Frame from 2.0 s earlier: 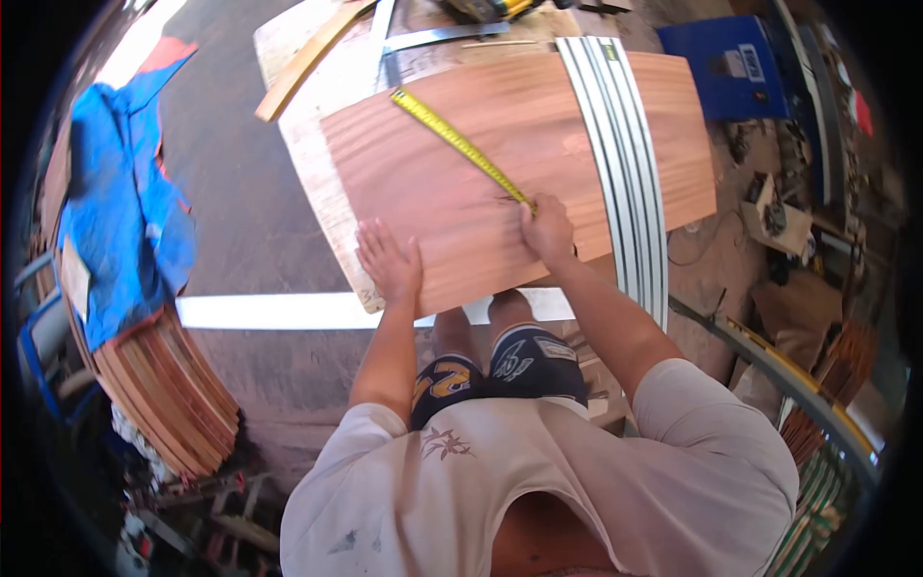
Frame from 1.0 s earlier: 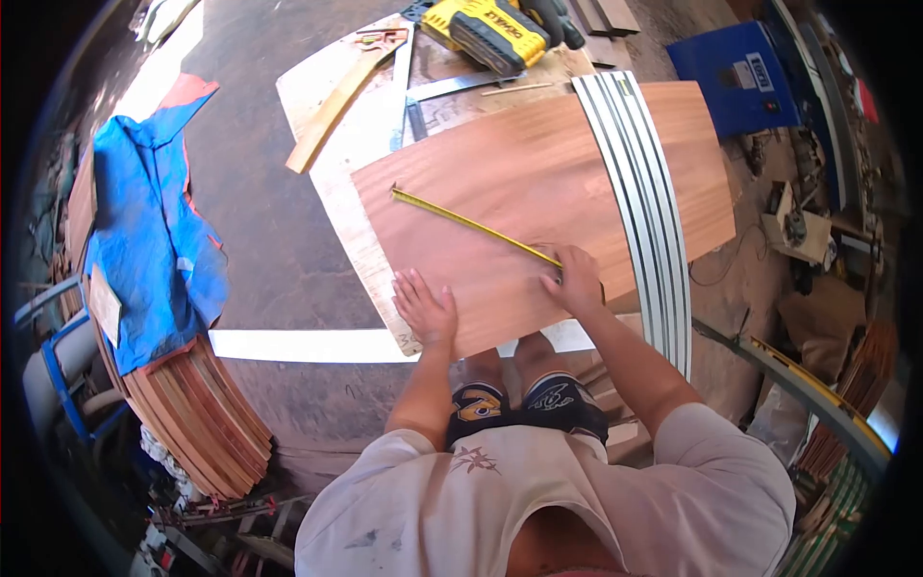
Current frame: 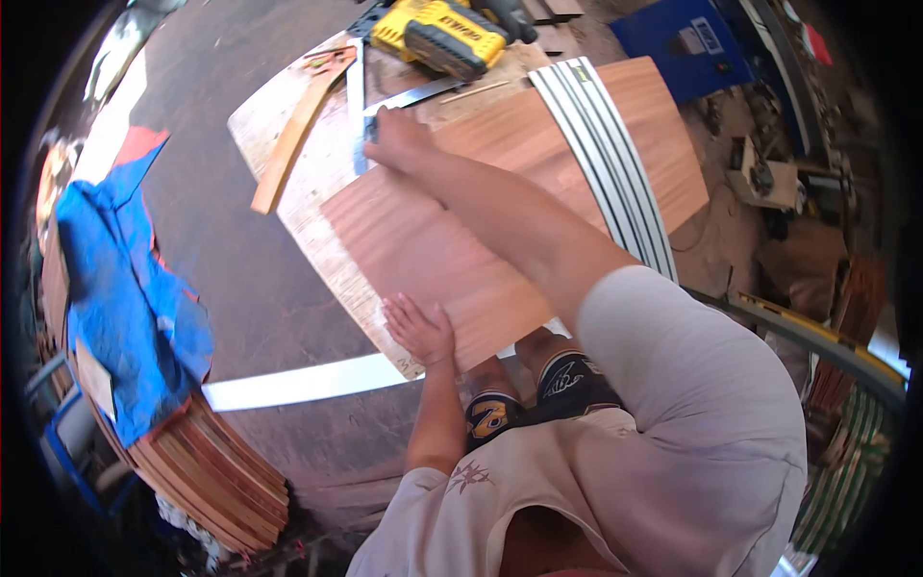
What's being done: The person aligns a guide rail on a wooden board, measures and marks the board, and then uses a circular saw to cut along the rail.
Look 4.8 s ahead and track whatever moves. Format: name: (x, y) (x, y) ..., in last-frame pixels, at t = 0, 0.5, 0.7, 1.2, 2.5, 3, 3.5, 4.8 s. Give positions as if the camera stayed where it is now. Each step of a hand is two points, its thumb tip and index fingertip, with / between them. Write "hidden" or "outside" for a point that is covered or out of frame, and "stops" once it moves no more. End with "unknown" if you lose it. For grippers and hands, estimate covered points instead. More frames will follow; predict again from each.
yellow and black tape measure: (375, 131) (384, 124) (384, 124) (384, 124) (384, 124) (384, 124) (384, 124) (564, 269)
left hand: (440, 305)/(402, 291) (438, 304)/(403, 293) (438, 304)/(403, 294) (515, 270)/(475, 252) (573, 265)/(519, 237) (543, 291)/(522, 257) (411, 169)/(369, 140) (559, 283)/(554, 269)
right hand: (370, 149)/(382, 119) (563, 188)/(581, 169) (648, 238)/(663, 223) (678, 254)/(688, 240) (584, 261)/(581, 237) (560, 249)/(558, 217) unknown

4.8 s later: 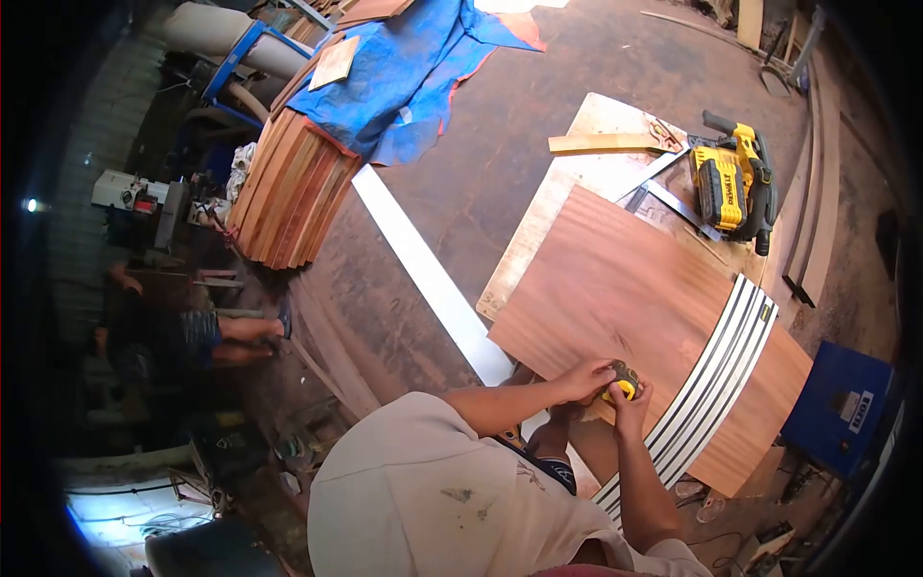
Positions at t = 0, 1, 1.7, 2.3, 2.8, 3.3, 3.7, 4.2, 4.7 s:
yellow and black tape measure: (623, 382) (671, 463) (714, 482) (711, 478) (701, 485) (606, 409) (610, 314) (608, 314) (598, 267)
left hand: (614, 373)/(621, 368) (492, 324)/(490, 324) (487, 316)/(481, 321) (481, 322)/(478, 318) (468, 291)/(471, 289) (494, 299)/(487, 292) (501, 332)/(502, 334) (504, 335)/(496, 337) (490, 337)/(491, 339)
right hand: (616, 383)/(628, 376) (665, 477)/(665, 452) (709, 493)/(717, 470) (709, 486)/(716, 470) (699, 492)/(711, 469) (604, 412)/(625, 390) (600, 317)/(617, 295) (598, 313)/(612, 297) (585, 265)/(602, 251)

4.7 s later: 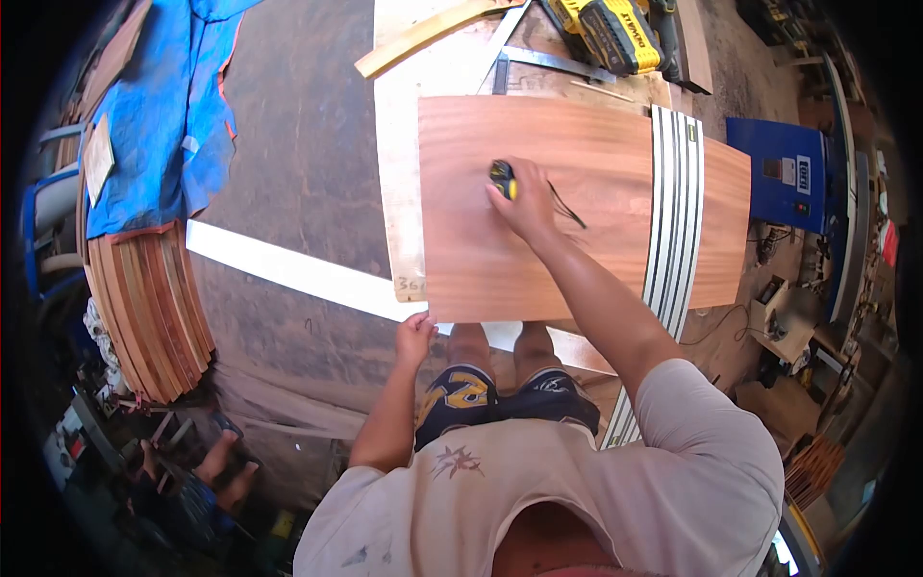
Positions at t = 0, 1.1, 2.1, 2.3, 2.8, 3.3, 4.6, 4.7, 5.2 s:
yellow and black tape measure: (503, 179) (464, 72) stops
yellow DeWalt circular saw: (613, 26) (614, 12) (719, 369) (690, 383) (684, 378) (673, 376) (678, 363) stops
left hand: (433, 318)/(434, 317) (535, 240)/(515, 174) (535, 243)/(518, 175) (589, 239)/(590, 186) (657, 243)/(668, 187) stops
right hand: (492, 189)/(505, 162) (635, 10)/(634, 11) (735, 408)/(736, 404) (704, 422)/(706, 416) (695, 420)/(701, 407) (687, 416)/(694, 403) (692, 402)/(700, 387) stops

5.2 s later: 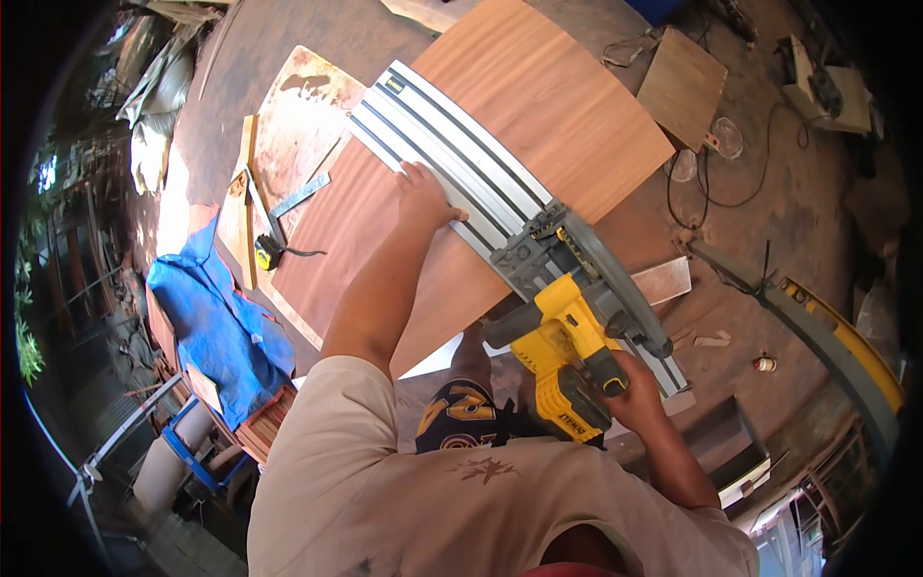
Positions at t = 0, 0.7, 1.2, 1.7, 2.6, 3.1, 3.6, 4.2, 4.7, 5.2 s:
right hand: (600, 384)/(604, 356) (595, 396)/(605, 357) (610, 401)/(607, 356) (639, 378)/(638, 336) unknown

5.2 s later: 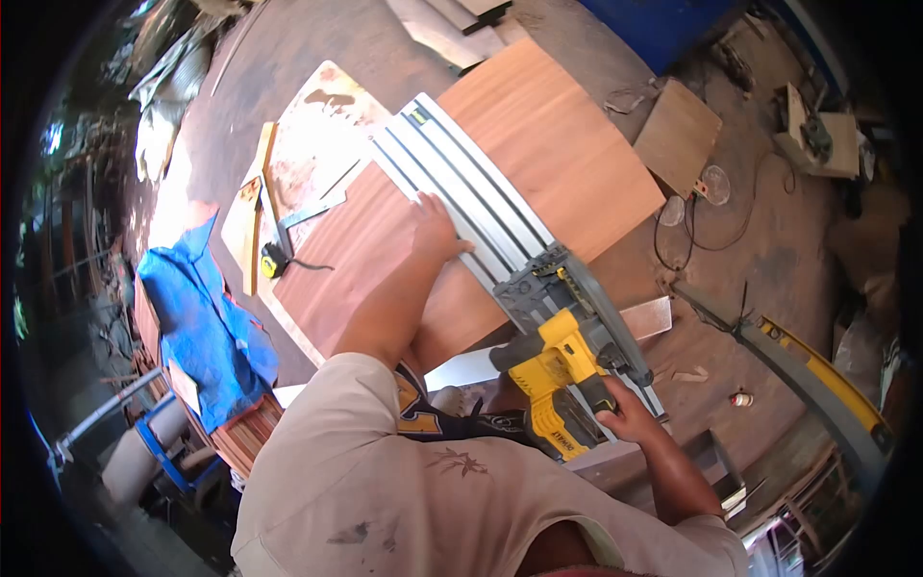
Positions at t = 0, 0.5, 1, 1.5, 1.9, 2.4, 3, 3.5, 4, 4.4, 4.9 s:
yellow DeWalt circular saw: (565, 361) (577, 335) (590, 298) (555, 344) (570, 348) (571, 345) (566, 336) (569, 341) (564, 341) stops
left hand: (469, 249)/(431, 194) (466, 230)/(433, 195) (460, 210)/(440, 191) (466, 243)/(428, 194) (464, 244)/(429, 192) (458, 240)/(423, 188) (462, 240)/(425, 188) (465, 238)/(435, 176) (456, 234)/(439, 175) (445, 200)/(443, 176) (439, 211)/(443, 170)
right hand: (594, 417)/(593, 383) (626, 407)/(629, 378) (623, 427)/(627, 407) (594, 410)/(595, 378) (590, 411)/(590, 383) (589, 415)/(593, 384) (589, 418)/(592, 383) (589, 419)/(592, 385) (591, 420)/(591, 384) (591, 415)/(590, 384) (592, 423)/(591, 383)

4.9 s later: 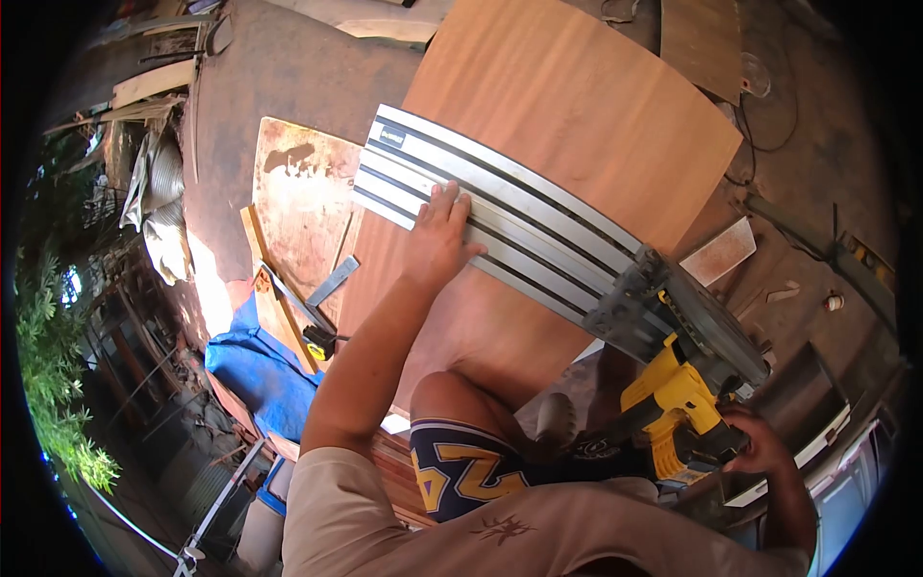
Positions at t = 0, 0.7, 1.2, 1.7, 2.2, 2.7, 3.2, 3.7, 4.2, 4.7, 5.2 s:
yellow DeWalt circular saw: (675, 375) (682, 384) (684, 381) (679, 375) (675, 371) (674, 377) (651, 367) (632, 363) (607, 352) (581, 337) (543, 320)
left hand: (482, 249)/(465, 195) (486, 254)/(468, 197) (490, 257)/(469, 197) (494, 260)/(473, 199) (497, 263)/(479, 202) (511, 272)/(491, 207) (512, 273)/(487, 207) (515, 276)/(482, 214) (474, 256)/(468, 214) (481, 263)/(463, 217) (407, 239)/(388, 204)
right hand: (721, 479)/(717, 422) (714, 470)/(721, 426) (705, 455)/(712, 411) (702, 441)/(706, 401) (699, 437)/(703, 397) (698, 439)/(704, 399) (678, 425)/(680, 386) (663, 421)/(661, 367) (646, 400)/(649, 361) (615, 375)/(617, 339) (576, 351)/(581, 316)

